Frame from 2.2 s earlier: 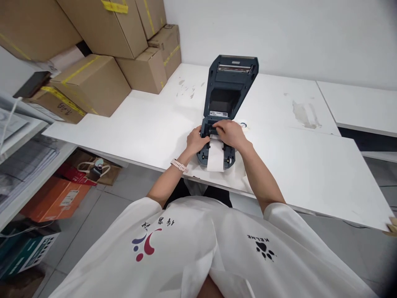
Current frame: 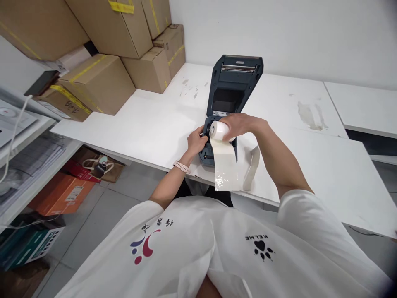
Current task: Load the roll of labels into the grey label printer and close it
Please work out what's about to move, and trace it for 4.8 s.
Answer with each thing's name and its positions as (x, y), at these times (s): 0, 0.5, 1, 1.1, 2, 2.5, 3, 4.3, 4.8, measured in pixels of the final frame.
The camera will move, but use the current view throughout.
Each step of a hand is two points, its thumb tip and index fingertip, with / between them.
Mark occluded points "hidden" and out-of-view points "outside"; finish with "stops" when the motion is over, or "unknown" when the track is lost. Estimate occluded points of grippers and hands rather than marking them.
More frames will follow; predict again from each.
grey label printer: (222, 124) (222, 124) (222, 125) (222, 126) (222, 126) (222, 137) stops
left hand: (204, 138)/(208, 126) (206, 138)/(207, 125) (208, 137)/(207, 125) (208, 137)/(207, 125) (215, 152)/(204, 137) (196, 144)/(195, 137) (208, 149)/(205, 140) (198, 155)/(197, 150) (202, 150)/(201, 140)
right hand: (225, 141)/(221, 131) (216, 150)/(213, 140) (215, 157)/(210, 148) (214, 158)/(210, 148) (274, 65)/(265, 59) (239, 139)/(234, 129) (229, 150)/(236, 139) (224, 144)/(242, 124) (242, 149)/(241, 139)

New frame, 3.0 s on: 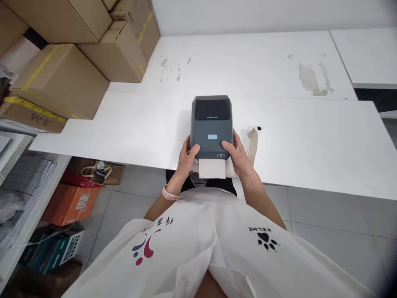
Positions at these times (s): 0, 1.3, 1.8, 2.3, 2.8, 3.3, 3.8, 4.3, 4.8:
grey label printer: (212, 127) (211, 129) (211, 133) (212, 115) (210, 111) (211, 107) (210, 116) stops
large white label roll: (210, 125) (210, 125) (210, 125) (210, 125) (210, 125) (206, 122) (266, 96) (242, 107) (242, 107)
left hand: (198, 144)/(195, 133) (188, 153)/(187, 146) (191, 147)/(190, 134) (190, 121)/(190, 109) (198, 131)/(195, 115) stops
right hand: (222, 141)/(229, 125) (215, 134)/(234, 108) (236, 138)/(235, 125) (241, 99)/(247, 75) (219, 88)/(231, 59) (204, 133)/(199, 114) (257, 105)/(260, 80) (250, 113)/(255, 97) (251, 137)/(248, 129)

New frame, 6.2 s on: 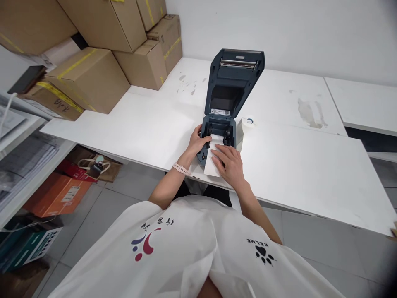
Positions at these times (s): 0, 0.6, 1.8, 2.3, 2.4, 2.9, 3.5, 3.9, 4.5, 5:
grey label printer: (220, 124) (220, 124) (222, 125) (221, 125) (223, 137) (220, 138) (219, 137) (219, 139) (221, 136) (220, 123)
left hand: (211, 137)/(205, 124) (212, 137)/(205, 124) (219, 150)/(218, 140) (200, 162)/(204, 158) (190, 154)/(191, 144) (211, 145)/(205, 136) (211, 166)/(206, 177) (207, 164)/(206, 175) (196, 132)/(201, 122) (209, 136)/(206, 118)
right hand: (213, 157)/(210, 152) (217, 160)/(212, 158) (235, 141)/(231, 133) (280, 71)/(245, 76) (259, 107)/(238, 102) (229, 150)/(238, 135) (229, 150)/(236, 135) (221, 143)/(241, 123) unknown

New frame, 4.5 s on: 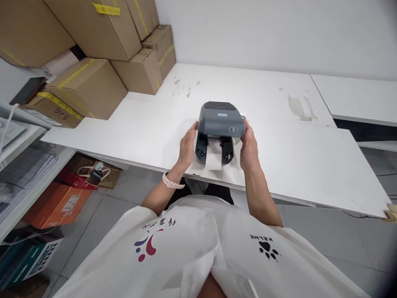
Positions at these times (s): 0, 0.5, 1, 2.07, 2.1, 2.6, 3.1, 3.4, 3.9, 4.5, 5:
grey label printer: (217, 132) (216, 122) (217, 121) (216, 124) (216, 123) (218, 116) (217, 120) (216, 120) (216, 119) (217, 121) (217, 133)
large white label roll: (243, 119) (243, 119) (243, 119) (243, 120) (242, 120) (215, 124) (214, 129) stops
small white label roll: (214, 141) (214, 141) (214, 137) (254, 142) stops
left hand: (194, 129)/(198, 121) (206, 135)/(202, 117) (201, 137)/(202, 118) (201, 138)/(201, 118) (201, 138)/(201, 118) (201, 137)/(201, 119) (201, 137)/(201, 120) (201, 136)/(201, 120) (209, 142)/(199, 130) (211, 147)/(198, 133) (199, 140)/(194, 133)

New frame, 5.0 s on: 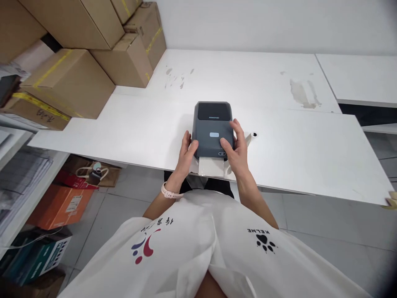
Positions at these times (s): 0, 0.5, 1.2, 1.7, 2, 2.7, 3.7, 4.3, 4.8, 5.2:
grey label printer: (213, 130) (212, 131) (212, 132) (212, 132) (213, 132) (214, 128) (212, 110) (211, 117) stops
large white label roll: (211, 128) (211, 128) (211, 128) (211, 128) (211, 128) (211, 128) (206, 125) (248, 107) (238, 117) (238, 117)
small white label roll: (254, 135) (254, 135) (254, 135) (254, 135) (254, 135) (254, 135) (254, 135) (254, 135) (254, 135) (244, 119)
left hand: (193, 139)/(188, 130) (201, 144)/(196, 135) (212, 173)/(208, 180) (195, 150)/(191, 138) (191, 146)/(193, 134) (189, 128)/(187, 112) (196, 134)/(196, 117) stops
right hand: (223, 139)/(229, 120) (220, 143)/(229, 128) (219, 141)/(231, 125) (218, 138)/(233, 118) (238, 134)/(236, 122) (249, 119)/(245, 101) (204, 135)/(197, 109) (242, 113)/(246, 97) (255, 135)/(254, 119) (236, 134)/(228, 123)

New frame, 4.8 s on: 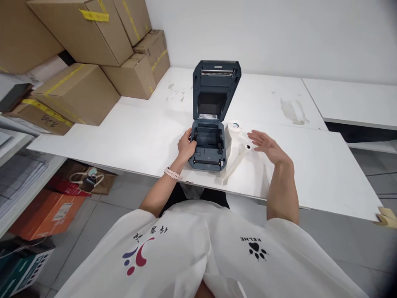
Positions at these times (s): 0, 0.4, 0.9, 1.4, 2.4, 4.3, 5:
grey label printer: (209, 129) (209, 129) (209, 128) (208, 128) (208, 129) (208, 141) (209, 130)
small white label roll: (246, 148) (236, 132) (205, 139) stops
left hand: (194, 143)/(193, 127) (194, 143)/(193, 127) (195, 143)/(194, 127) (200, 141)/(194, 127) (207, 157)/(193, 137) (182, 157)/(184, 150) (200, 141)/(194, 127)
right hand: (249, 147)/(247, 132) (229, 145)/(222, 135) (207, 142)/(201, 137) (199, 171)/(200, 156) (249, 66)/(233, 62) (212, 148)/(229, 128) (229, 107)/(240, 89)

